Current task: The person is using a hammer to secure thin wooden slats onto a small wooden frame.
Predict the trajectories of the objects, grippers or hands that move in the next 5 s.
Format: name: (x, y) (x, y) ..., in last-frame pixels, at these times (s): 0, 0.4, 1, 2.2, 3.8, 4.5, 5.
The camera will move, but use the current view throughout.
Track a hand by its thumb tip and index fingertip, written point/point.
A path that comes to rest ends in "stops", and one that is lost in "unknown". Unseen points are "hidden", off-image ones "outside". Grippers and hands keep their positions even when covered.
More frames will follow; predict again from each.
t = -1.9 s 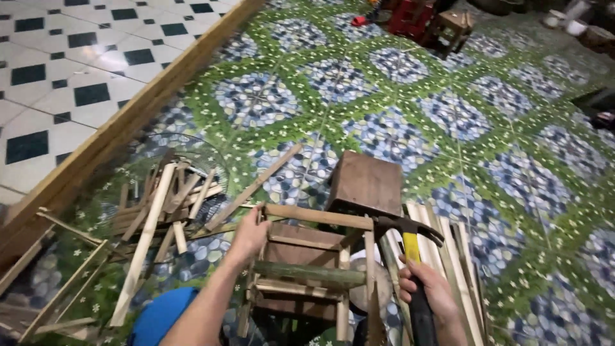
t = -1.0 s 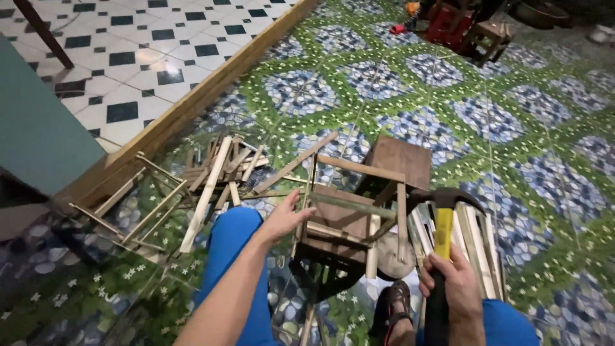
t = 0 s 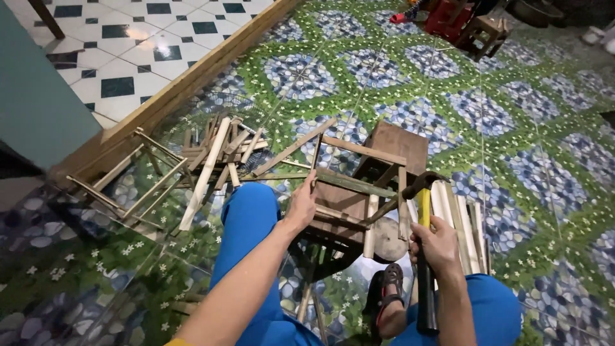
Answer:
claw hammer with yellow and black handle: (424, 227) (448, 246) (451, 260) (446, 265) (439, 250) (431, 221) (434, 223)
small wooden frame with green bamboo slat: (354, 187) (358, 190) (359, 189) (345, 198) (353, 195) stops
left hand: (315, 194)/(315, 170) (329, 185)/(307, 165) (294, 178)/(296, 185) (301, 225)/(298, 217) (305, 159)/(300, 167) (313, 182)/(312, 175) (317, 179)/(313, 172)
right hand: (416, 225)/(419, 221) (441, 238)/(443, 238) (445, 247)/(445, 255) (442, 262)/(437, 262) (437, 254)/(435, 261) (431, 220)/(428, 226) (433, 223)/(427, 225)

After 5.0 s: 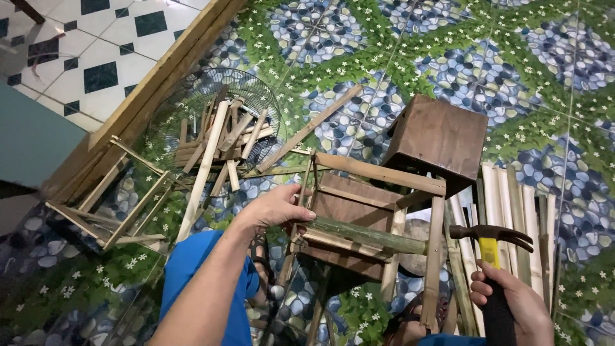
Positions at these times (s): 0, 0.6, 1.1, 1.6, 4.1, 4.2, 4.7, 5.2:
claw hammer with yellow and black handle: (491, 265) (492, 266) (490, 266) (505, 281) (377, 323) (376, 316) (360, 317) (359, 318)
small wooden frame with green bamboo slat: (365, 234) (365, 235) (361, 234) (353, 214) (381, 217) (379, 216) (368, 215) (365, 215)
left hand: (310, 218)/(311, 198) (312, 212)/(311, 194) (287, 183)/(298, 197) (284, 258)/(290, 245) (305, 245)/(308, 233) (308, 247)/(313, 229) (307, 239)/(302, 237) (309, 236)/(302, 227)
right hand: (489, 265)/(480, 265) (490, 265)/(479, 266) (487, 263)/(478, 264) (500, 268)/(494, 269) outside/(372, 318) (370, 337)/(373, 311) (353, 336)/(358, 311) (352, 337)/(356, 311)

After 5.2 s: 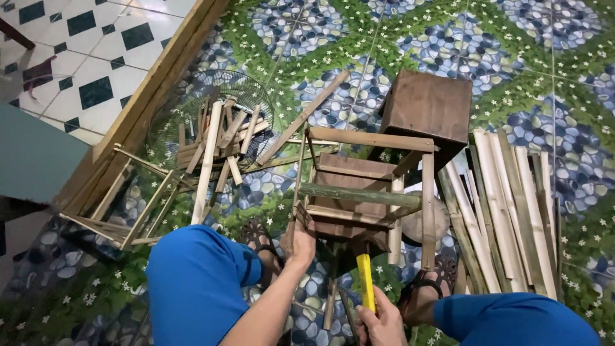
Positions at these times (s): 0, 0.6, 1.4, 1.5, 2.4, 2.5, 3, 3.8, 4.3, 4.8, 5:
claw hammer with yellow and black handle: (367, 292) (368, 292) (372, 289) (372, 289) (373, 288) (374, 291) (456, 292) (455, 214) (452, 216) (480, 212) (506, 218)
left hand: (311, 224)/(304, 217) (317, 217)/(307, 216) (314, 226)/(310, 211) (315, 227)/(312, 215) (314, 220)/(308, 216) (316, 223)/(307, 214) (267, 198)/(261, 187) (297, 160)/(297, 147) (298, 159)/(296, 147) (298, 159)/(293, 148) (298, 153)/(297, 147)
right hand: (362, 310)/(364, 287) (363, 308)/(363, 287) (366, 308)/(365, 289) (367, 307)/(366, 290) (367, 306)/(367, 288) (368, 309)/(366, 293) (442, 304)/(441, 290) (444, 234)/(454, 212) (442, 237)/(448, 216) (467, 225)/(469, 207) (492, 222)/(488, 212)

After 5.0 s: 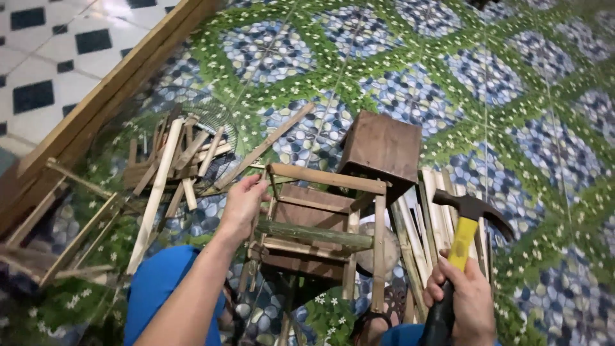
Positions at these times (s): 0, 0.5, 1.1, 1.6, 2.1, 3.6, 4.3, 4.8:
claw hammer with yellow and black handle: (457, 258) (420, 259) (420, 259) (419, 235) (406, 231) (439, 240) (428, 238) (416, 232)
left hand: (264, 184)/(264, 177) (267, 186)/(271, 181) (271, 187)/(270, 178) (273, 186)/(266, 171) (275, 186)/(266, 166) (273, 175)/(274, 175) stops
right hand: (446, 262)/(443, 251) (411, 278)/(409, 255) (411, 280)/(409, 260) (410, 253)/(411, 231) (395, 242)/(400, 227) (433, 243)/(426, 233) (420, 245)/(414, 233) (410, 250)/(414, 224)

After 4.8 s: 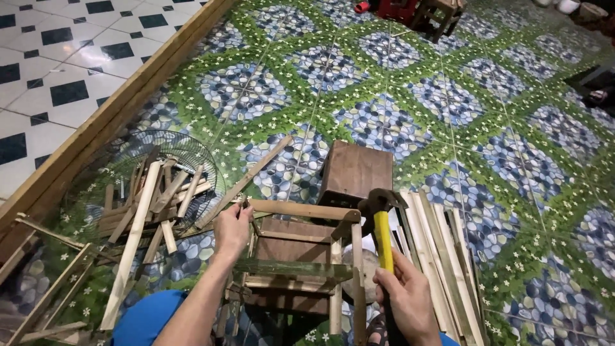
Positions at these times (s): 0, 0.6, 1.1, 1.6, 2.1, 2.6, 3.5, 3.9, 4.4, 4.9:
claw hammer with yellow and black handle: (385, 255) (407, 260) (402, 265) (413, 262) (390, 260) (376, 255) (396, 261) (405, 267) (387, 313) (387, 311)
left hand: (248, 210)/(248, 209) (257, 208)/(243, 197) (252, 209)/(247, 208) (251, 206)/(246, 196) (247, 211)/(247, 193) (247, 211)/(249, 194) (247, 213)/(248, 211) (250, 210)/(250, 217) (305, 269)/(311, 252) (310, 261)/(313, 252)
right hand: (380, 273)/(383, 247) (400, 267)/(397, 267) (400, 268)/(390, 264) (403, 271)/(401, 256) (384, 270)/(377, 268) (374, 269)/(377, 244) (395, 263)/(385, 256) (400, 269)/(392, 260) (379, 331)/(376, 319) (375, 330)/(376, 316)

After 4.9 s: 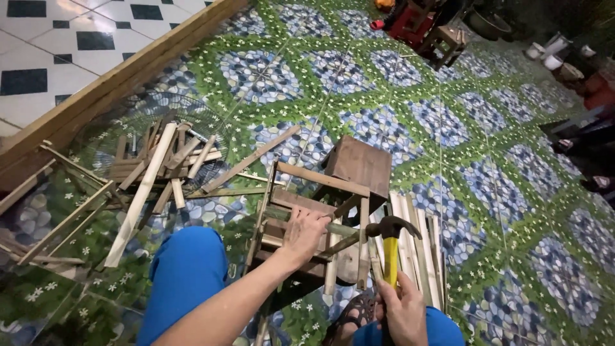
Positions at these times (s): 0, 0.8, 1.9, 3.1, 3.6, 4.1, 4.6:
claw hammer with yellow and black handle: (390, 270) (409, 244) (403, 234) (393, 226) (406, 242) (398, 238) (414, 247)
small wooden frame with green bamboo slat: (309, 225) (326, 225) (312, 230) (311, 233) (305, 229) (307, 229) (310, 228)
left hand: (325, 226)/(327, 220) (316, 182)/(320, 175) (278, 176)/(275, 164) (274, 177)/(273, 176) (274, 172)/(271, 172) (274, 171)/(272, 171) (269, 187)/(266, 187)
right hand: (380, 283)/(380, 275) (404, 245)/(399, 239) (399, 241)/(396, 245) (389, 235)/(390, 219) (403, 248)/(400, 247) (398, 239)/(389, 229) (413, 254)/(409, 242)

